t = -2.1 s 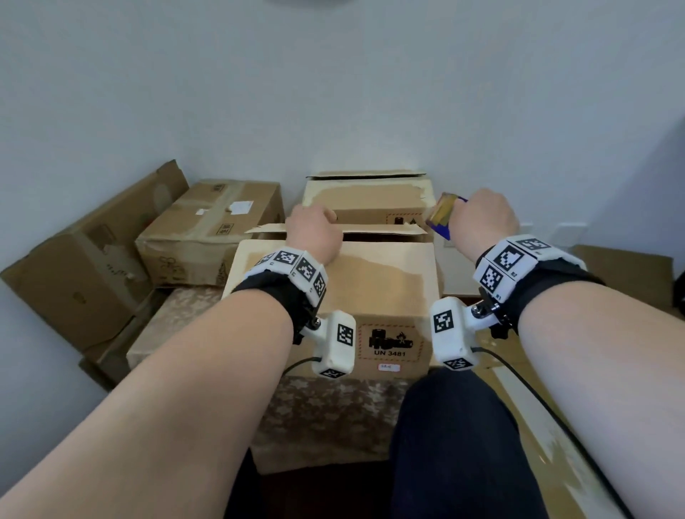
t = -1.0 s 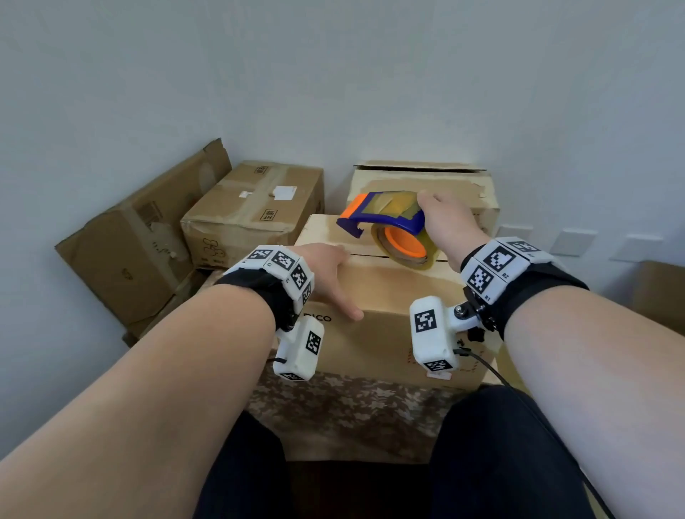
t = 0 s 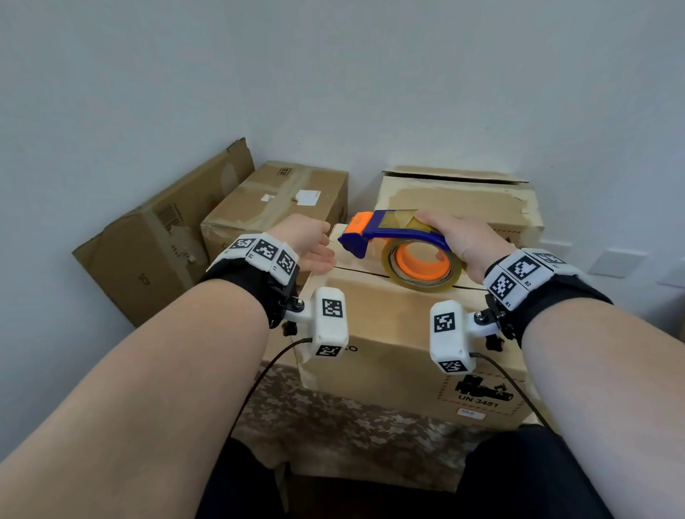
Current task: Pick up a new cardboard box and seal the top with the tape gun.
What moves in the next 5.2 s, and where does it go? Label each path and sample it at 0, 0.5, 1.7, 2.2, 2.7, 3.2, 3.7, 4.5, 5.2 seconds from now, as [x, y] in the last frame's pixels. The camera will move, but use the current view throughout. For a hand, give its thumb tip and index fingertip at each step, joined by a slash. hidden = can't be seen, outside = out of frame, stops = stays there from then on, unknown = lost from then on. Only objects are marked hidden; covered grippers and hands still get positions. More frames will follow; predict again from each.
orange and blue tape gun: [406, 247] [409, 246] [392, 255] [384, 255] [389, 254] [383, 268] [376, 274] stops
left hand: [327, 232]/[327, 249] [347, 237]/[351, 242] [284, 253]/[286, 249] [302, 256]/[304, 255] [293, 251]/[298, 259] [298, 265]/[310, 277] [291, 269]/[317, 292] [273, 259]/[304, 281] [290, 244]/[318, 257]
right hand: [413, 210]/[424, 237] [419, 211]/[423, 238] [383, 215]/[402, 235] [382, 214]/[394, 234] [386, 215]/[397, 226] [360, 239]/[381, 243] [324, 276]/[316, 272] [325, 279]/[309, 274] [338, 275]/[325, 243]

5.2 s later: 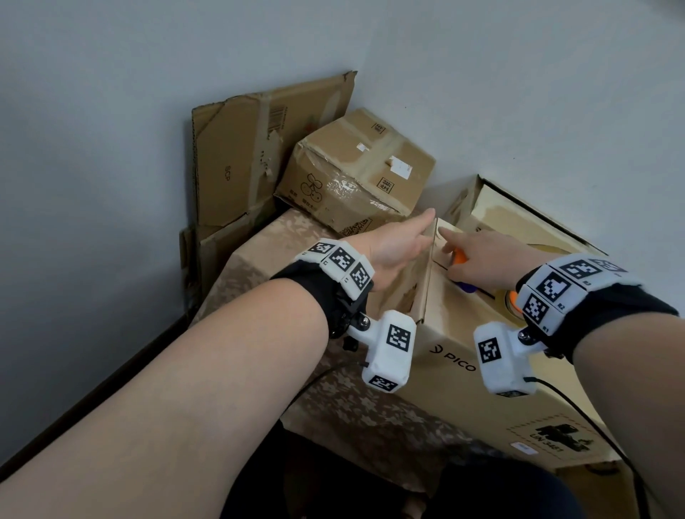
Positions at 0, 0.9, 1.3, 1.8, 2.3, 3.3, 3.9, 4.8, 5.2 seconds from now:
light brown PICO cardboard box: [496, 348] [496, 348] [496, 348] [496, 348] [504, 366] [494, 367] [495, 376] [497, 368] [493, 375]
orange and blue tape gun: [487, 281] [485, 280] [498, 282] [541, 297] [565, 329] [574, 370] [580, 396] [600, 415] [592, 425]
left hand: [433, 218]/[434, 239] [439, 228]/[444, 260] [450, 301]/[431, 276] [440, 309]/[436, 263] [436, 329]/[435, 258] [559, 262]/[509, 264] [576, 276]/[524, 268] [607, 288]/[530, 275] [618, 296]/[537, 277]
right hand: [446, 266]/[435, 228] [451, 274]/[435, 242] [457, 259]/[447, 227] [558, 258]/[545, 257] [554, 294]/[552, 313] [563, 333]/[533, 338] [559, 355]/[533, 354] [547, 371]/[585, 392] [544, 387]/[555, 393]

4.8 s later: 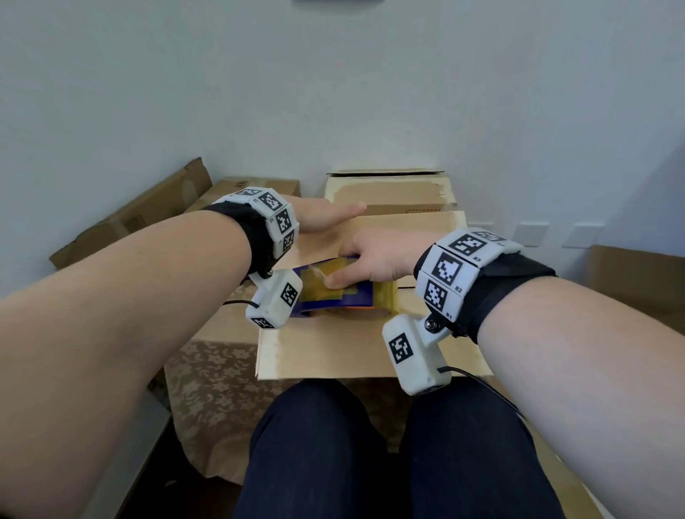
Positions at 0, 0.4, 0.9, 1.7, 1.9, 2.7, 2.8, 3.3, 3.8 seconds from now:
light brown PICO cardboard box: [366, 300] [365, 306] [363, 307] [359, 295] [358, 295] [355, 293] [354, 293] [350, 293] [336, 294]
orange and blue tape gun: [340, 287] [341, 295] [345, 299] [393, 281] [391, 286] [387, 280] [387, 281] [376, 285] [352, 286]
left hand: [362, 206]/[339, 225] [369, 207]/[344, 223] [367, 206]/[354, 225] [365, 201]/[339, 213] [387, 203]/[339, 216] [379, 199]/[346, 207] [379, 199]/[346, 206] [378, 198]/[346, 207] [364, 207]/[314, 225]
right hand: [322, 281]/[357, 279] [321, 292]/[350, 291] [332, 293]/[352, 295] [376, 274]/[400, 279] [369, 284]/[403, 283] [359, 275]/[398, 273] [360, 276]/[400, 273] [349, 279]/[397, 274] [323, 281]/[364, 277]

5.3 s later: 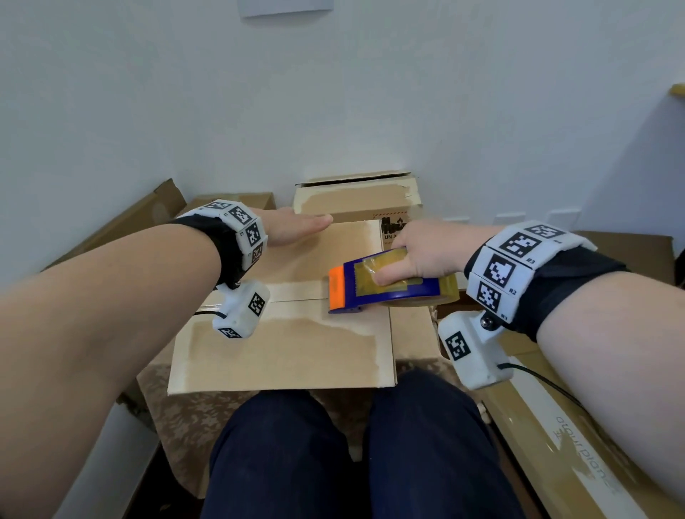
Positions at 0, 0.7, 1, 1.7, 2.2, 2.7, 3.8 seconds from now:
light brown PICO cardboard box: [287, 304] [285, 301] [288, 301] [298, 299] [307, 294] [329, 291] [316, 294]
orange and blue tape gun: [391, 280] [387, 276] [387, 280] [447, 286] [452, 284] [446, 275] [434, 299]
left hand: [336, 214]/[315, 220] [334, 228]/[319, 237] [353, 225]/[338, 223] [360, 223]/[341, 226] [392, 246]/[363, 224] [384, 297]/[356, 241] [360, 319]/[371, 266]
right hand: [365, 278]/[400, 275] [356, 274]/[397, 271] [360, 275]/[398, 273] [427, 277]/[452, 283] [432, 273]/[454, 280] [425, 257]/[458, 272] [424, 271]/[441, 301]

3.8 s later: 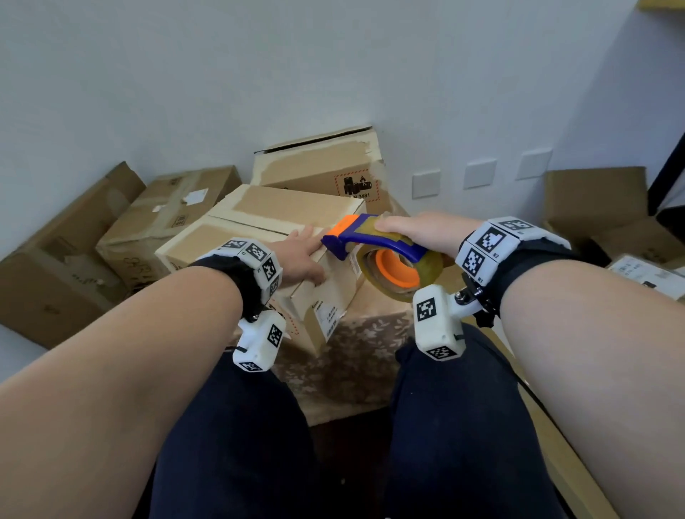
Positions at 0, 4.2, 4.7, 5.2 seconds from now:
orange and blue tape gun: [385, 253] [360, 229] [368, 235] [375, 241]
left hand: [319, 282]/[328, 228] [318, 276]/[328, 226] [316, 276]/[327, 227] [309, 267]/[323, 229]
right hand: [371, 225]/[394, 254] [357, 207]/[365, 215] unknown

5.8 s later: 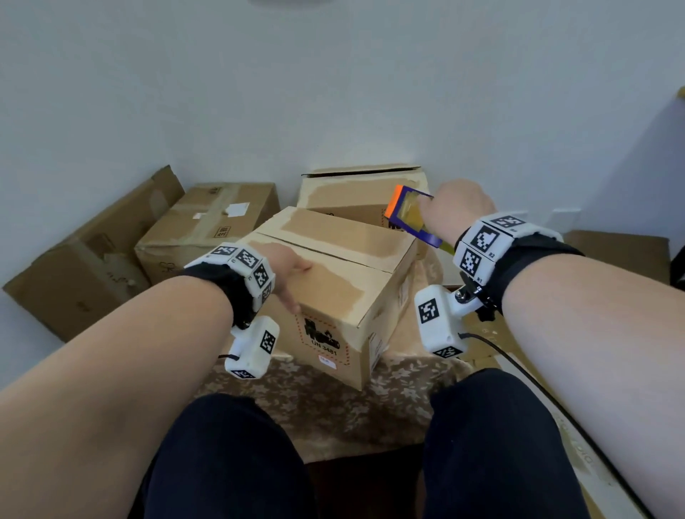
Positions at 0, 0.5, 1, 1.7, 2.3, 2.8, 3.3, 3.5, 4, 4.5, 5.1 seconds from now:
light brown PICO cardboard box: [321, 291] [345, 286] [345, 291] stops
orange and blue tape gun: [415, 217] [390, 223] [369, 216] [362, 219] stops
left hand: [301, 315]/[309, 260] [337, 266]/[323, 249] [301, 277]/[270, 267] [341, 219]/[343, 248] [332, 253]/[318, 249] [301, 257]/[282, 251] [300, 266]/[267, 252] [317, 269]/[300, 254] [400, 278]/[381, 252] stops
right hand: [430, 200]/[438, 217] [390, 208]/[404, 222] [372, 208]/[380, 217] [346, 236]/[344, 251] [352, 273]/[359, 255] [381, 272]/[400, 252] [375, 272]/[410, 246] [379, 273]/[414, 246] [412, 272]/[421, 247] [415, 270]/[406, 286] [413, 270]/[412, 268]

